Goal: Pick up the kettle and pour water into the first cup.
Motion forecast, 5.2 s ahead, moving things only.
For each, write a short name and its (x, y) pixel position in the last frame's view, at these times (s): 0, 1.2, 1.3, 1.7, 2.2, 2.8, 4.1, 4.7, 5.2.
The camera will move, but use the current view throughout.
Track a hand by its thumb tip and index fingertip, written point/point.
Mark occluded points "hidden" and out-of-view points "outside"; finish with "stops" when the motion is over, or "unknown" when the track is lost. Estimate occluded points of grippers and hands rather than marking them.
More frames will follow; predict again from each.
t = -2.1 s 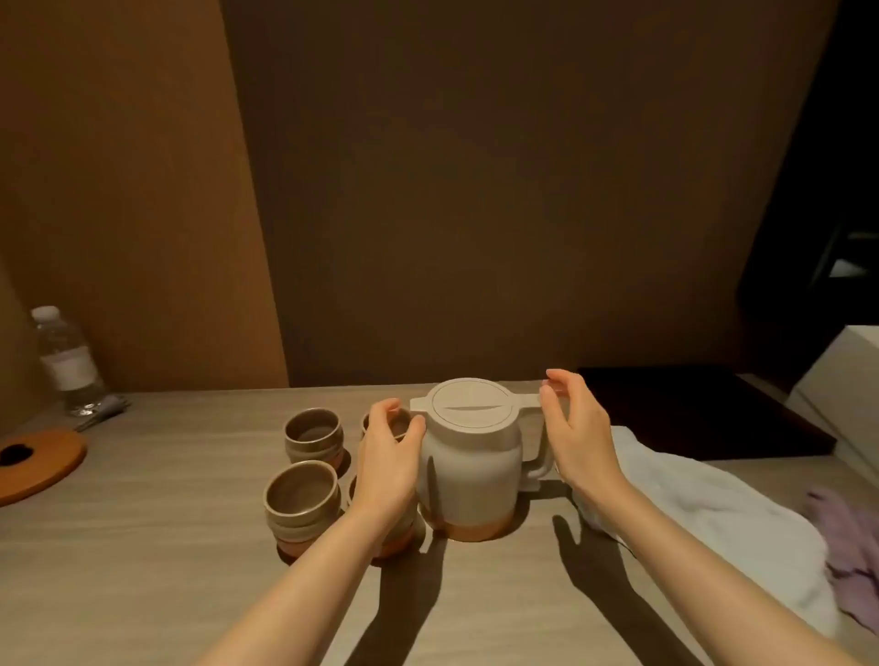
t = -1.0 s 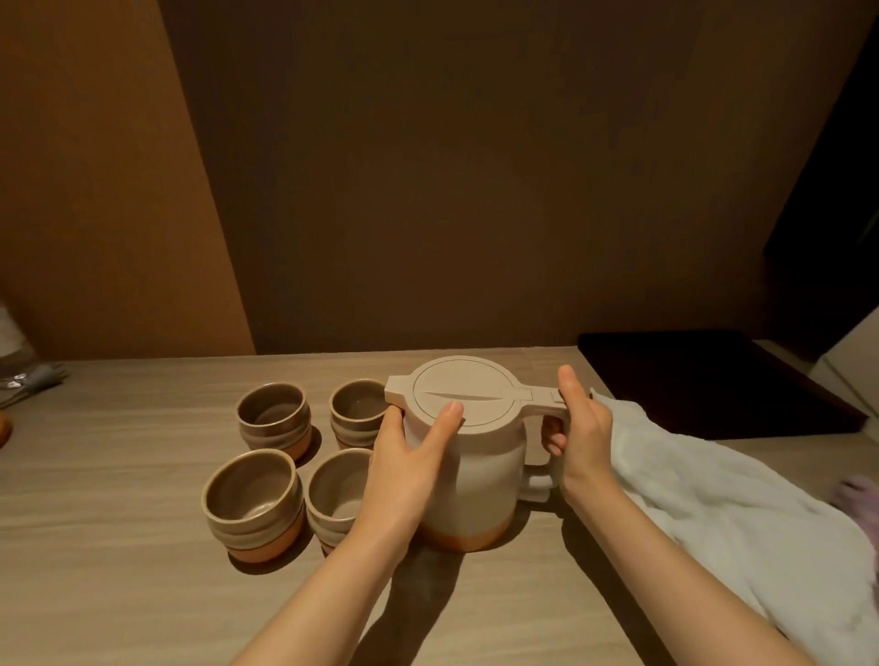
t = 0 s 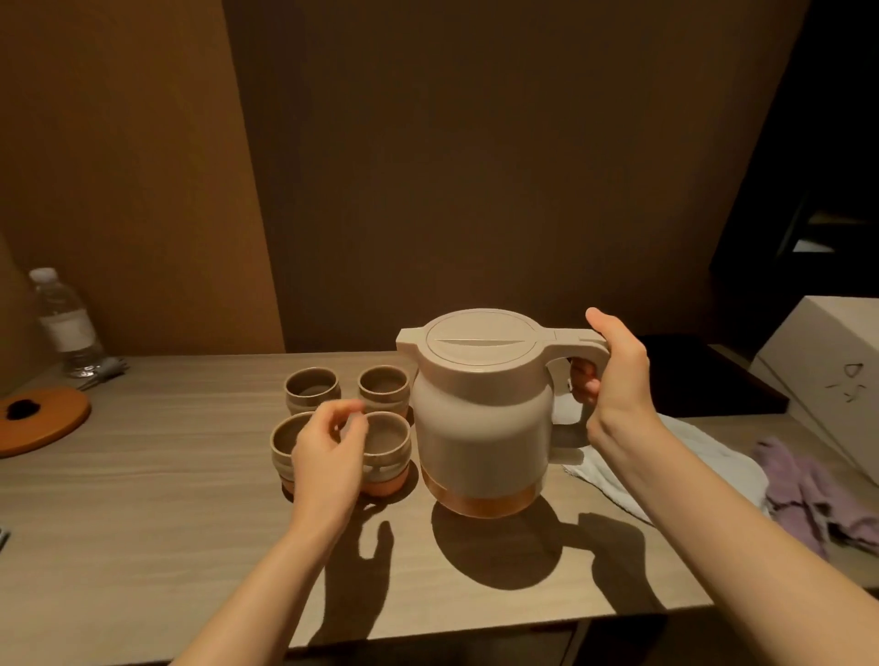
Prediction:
white electric kettle with orange base: (483, 415) (508, 437) (508, 437) (503, 431) (488, 449) (484, 468) (483, 486) stops
ribbed ceramic cup with orange base: (383, 453) (389, 450) (396, 446) (375, 390) (366, 402) (367, 419) (368, 465) stops
left hand: (359, 410)/(366, 395) (428, 468)/(361, 437) (434, 464)/(366, 432) (416, 420)/(345, 367) (394, 445)/(351, 363) (394, 464)/(350, 378) (399, 510)/(344, 428) stops
right hand: (587, 311)/(582, 354) (603, 339)/(602, 376) (603, 338)/(601, 376) (605, 326)/(602, 366) (576, 333)/(578, 373) (561, 350)/(570, 391) (531, 361)/(539, 406) (527, 358)/(536, 399) (524, 358)/(533, 397)

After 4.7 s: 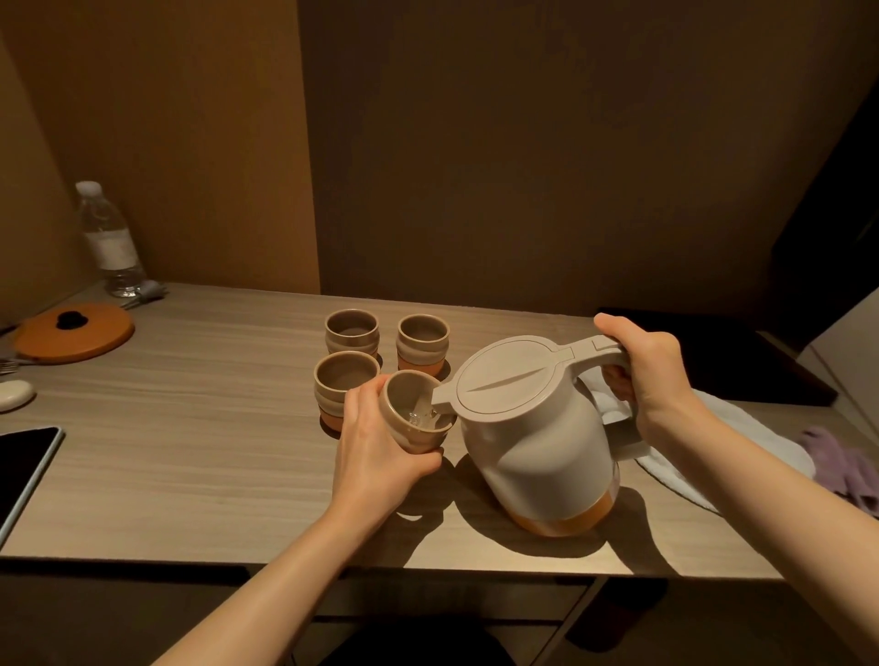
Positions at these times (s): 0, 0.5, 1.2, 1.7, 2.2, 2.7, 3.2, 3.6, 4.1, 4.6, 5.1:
ribbed ceramic cup with orange base: (416, 412) (414, 412) (408, 418) (408, 421) (403, 422) (403, 425) (416, 422) (435, 414) (434, 398) (433, 386) (432, 390)
left hand: (444, 456)/(394, 375) (443, 456)/(393, 375) (442, 460)/(389, 385) (442, 461)/(387, 386) (440, 465)/(384, 391) (442, 467)/(384, 394) (456, 461)/(399, 390) (476, 457)/(416, 384) (470, 426)/(415, 368) (468, 410)/(413, 363) (453, 429)/(406, 377)
right hand: (595, 315)/(603, 357) (592, 314)/(599, 355) (583, 308)/(594, 353) (581, 308)/(591, 352) (571, 307)/(581, 351) (573, 307)/(582, 351) (600, 317)/(612, 363) (629, 333)/(634, 380) (644, 339)/(636, 379) (640, 337)/(628, 370) (646, 345)/(635, 378)

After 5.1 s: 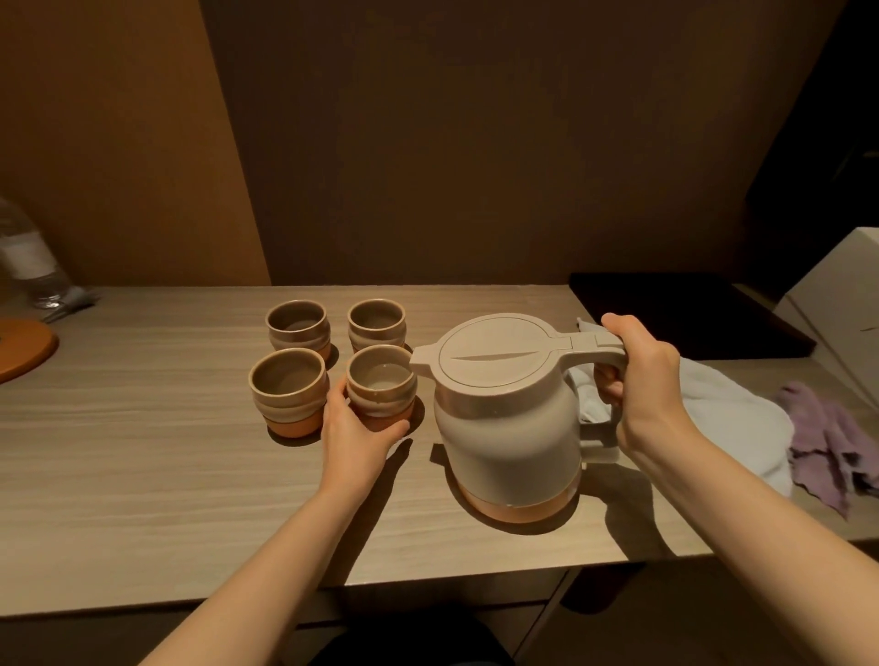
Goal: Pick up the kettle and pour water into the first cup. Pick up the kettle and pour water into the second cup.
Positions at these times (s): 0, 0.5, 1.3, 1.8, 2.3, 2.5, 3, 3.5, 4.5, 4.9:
white electric kettle with orange base: (507, 419) (507, 420) (500, 420) (487, 437) (475, 448) (470, 448) (461, 443) (456, 442) stops
ribbed ceramic cup with orange base: (290, 391) (291, 387) (272, 390) (332, 428) (338, 427) (337, 425) (331, 427) (327, 432) (323, 437) (325, 439)
left hand: (411, 423)/(356, 372) (321, 409)/(249, 362) (319, 401)/(239, 368) (374, 472)/(307, 396) (374, 479)/(316, 392) (369, 478)/(310, 385) (360, 479)/(304, 384) (355, 484)/(299, 393) (354, 490)/(294, 402) (355, 492)/(295, 406)
right hand: (606, 316)/(596, 354) (604, 319)/(595, 350) (591, 314)/(583, 358) (577, 322)/(574, 369) (556, 320)/(563, 378) (545, 316)/(555, 381) (518, 304)/(535, 356) (508, 301)/(523, 355) (497, 295)/(508, 351) (492, 296)/(505, 350)

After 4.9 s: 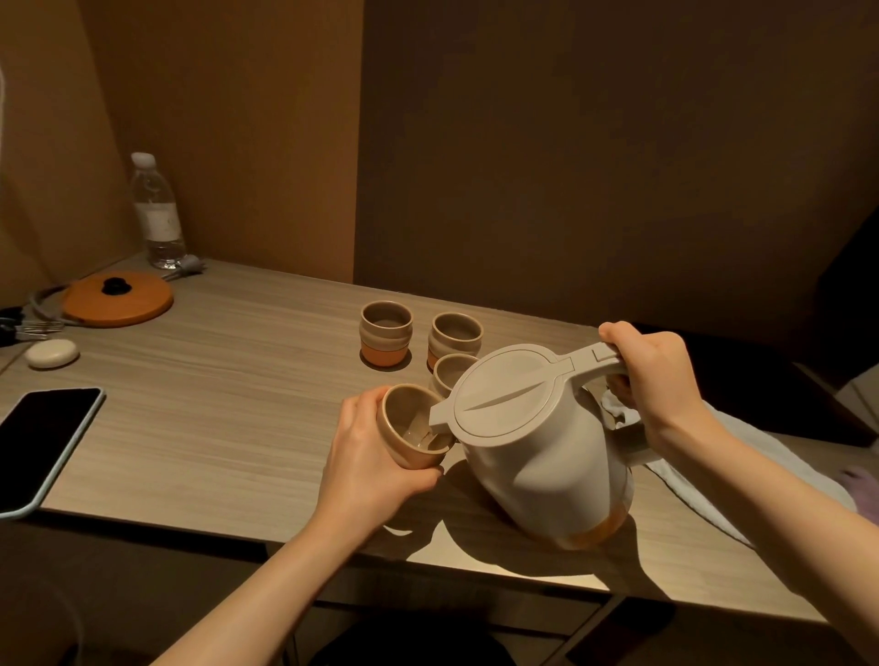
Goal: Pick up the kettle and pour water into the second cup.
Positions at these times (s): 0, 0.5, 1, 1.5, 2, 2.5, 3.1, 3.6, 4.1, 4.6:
white electric kettle with orange base: (544, 446) (542, 446) (539, 445) (538, 445) (536, 445) (535, 446) (533, 445) (534, 446) (540, 448) (564, 456)
ribbed ceramic cup with orange base: (415, 427) (408, 429) (403, 430) (401, 431) (398, 433) (395, 435) (392, 438) (391, 439) (405, 437) (455, 439)
left hand: (443, 478)/(401, 391) (441, 479)/(396, 394) (440, 480)/(395, 397) (439, 481)/(393, 399) (439, 483)/(391, 401) (437, 483)/(389, 403) (436, 484)/(386, 405) (435, 485)/(383, 405) (447, 484)/(394, 405) (482, 482)/(422, 404)
right hand: (601, 327)/(610, 376) (593, 324)/(604, 373) (589, 322)/(594, 371) (586, 322)/(594, 372) (583, 321)/(589, 371) (580, 321)/(589, 372) (576, 320)/(589, 372) (577, 321)/(589, 372) (598, 327)/(604, 380) (654, 354)/(661, 404)

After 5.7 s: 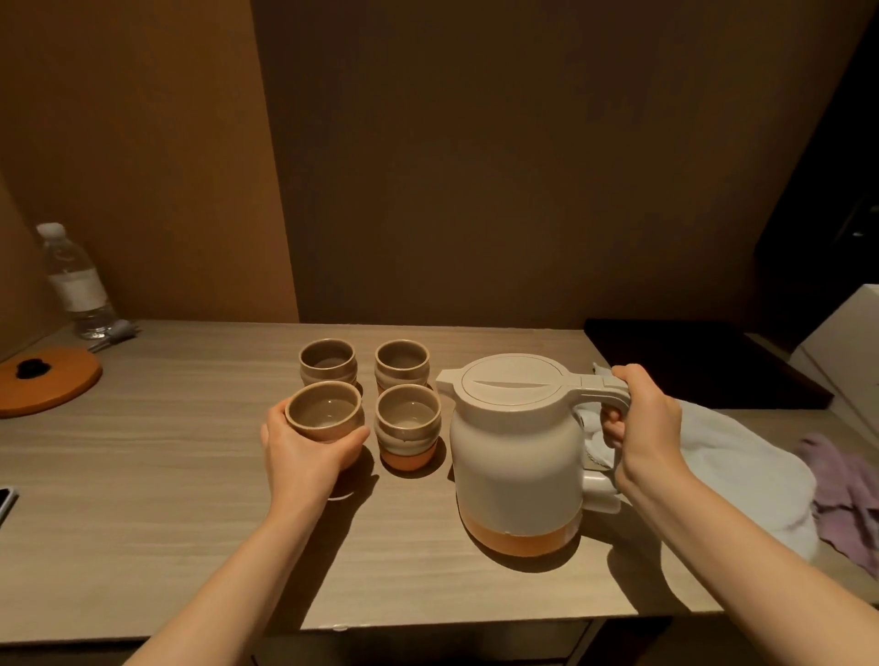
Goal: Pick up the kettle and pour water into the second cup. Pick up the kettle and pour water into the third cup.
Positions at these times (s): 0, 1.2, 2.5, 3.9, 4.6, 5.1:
white electric kettle with orange base: (518, 456) (512, 450) (509, 448) (501, 489) (484, 487) (471, 481)
ribbed ceramic cup with orange base: (325, 417) (288, 420) stops
ribbed ceramic cup with orange base: (402, 364) (402, 364) (396, 325) (360, 459) (356, 440) (346, 449)
left hand: (371, 431)/(303, 393) (401, 374)/(364, 332) (421, 330)/(373, 293) (397, 503)/(351, 423) (385, 487)/(351, 398) (381, 491)/(333, 411)
right hand: (617, 370)/(599, 395) (607, 363)/(587, 388) (601, 362)/(589, 391) (590, 375)/(580, 420) (560, 362)/(563, 416) (530, 352)/(541, 402)

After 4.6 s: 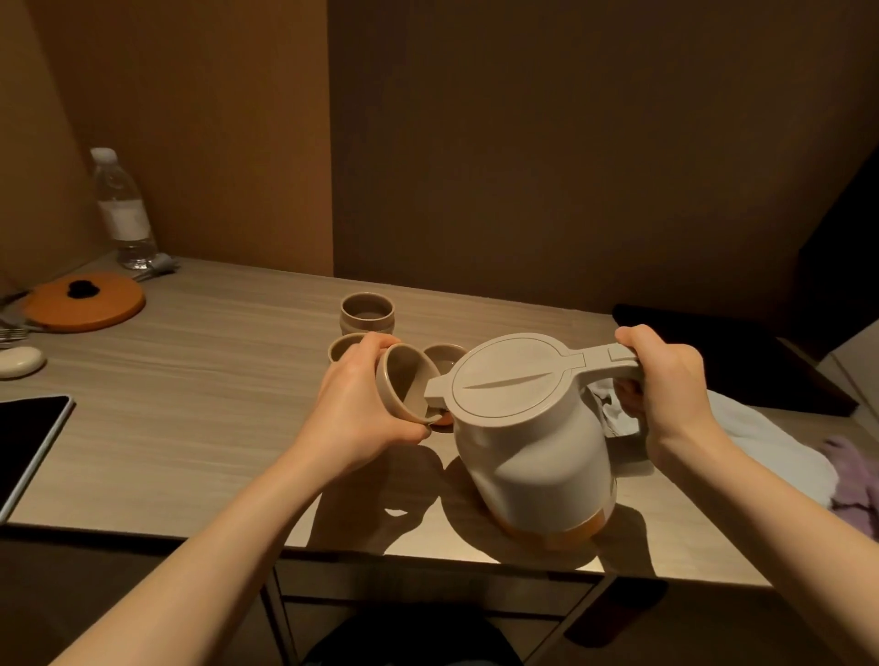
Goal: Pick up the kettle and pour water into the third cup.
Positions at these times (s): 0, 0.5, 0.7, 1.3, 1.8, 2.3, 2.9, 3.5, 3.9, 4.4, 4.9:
white electric kettle with orange base: (532, 439) (519, 433) (516, 431) (501, 430) (496, 431) stops
ribbed ceramic cup with orange base: (407, 384) (396, 393) (392, 396) (376, 409) (372, 414) (371, 416) (369, 418) (367, 420) stops
left hand: (432, 431)/(406, 345) (427, 435)/(386, 355) (422, 438)/(384, 358) (406, 450)/(368, 372) (402, 455)/(361, 377) (402, 454)/(360, 380) (401, 457)/(357, 382) (398, 459)/(355, 386) (396, 462)/(354, 389) stops
right hand: (619, 329)/(622, 378) (590, 316)/(601, 364) (581, 313)/(589, 359) (548, 303)/(553, 356) (538, 299)/(541, 355) (535, 298)/(545, 348) (531, 296)/(540, 348) (525, 297)/(534, 350) (520, 297)/(532, 351) (515, 296)/(526, 350) (515, 297)/(524, 350)

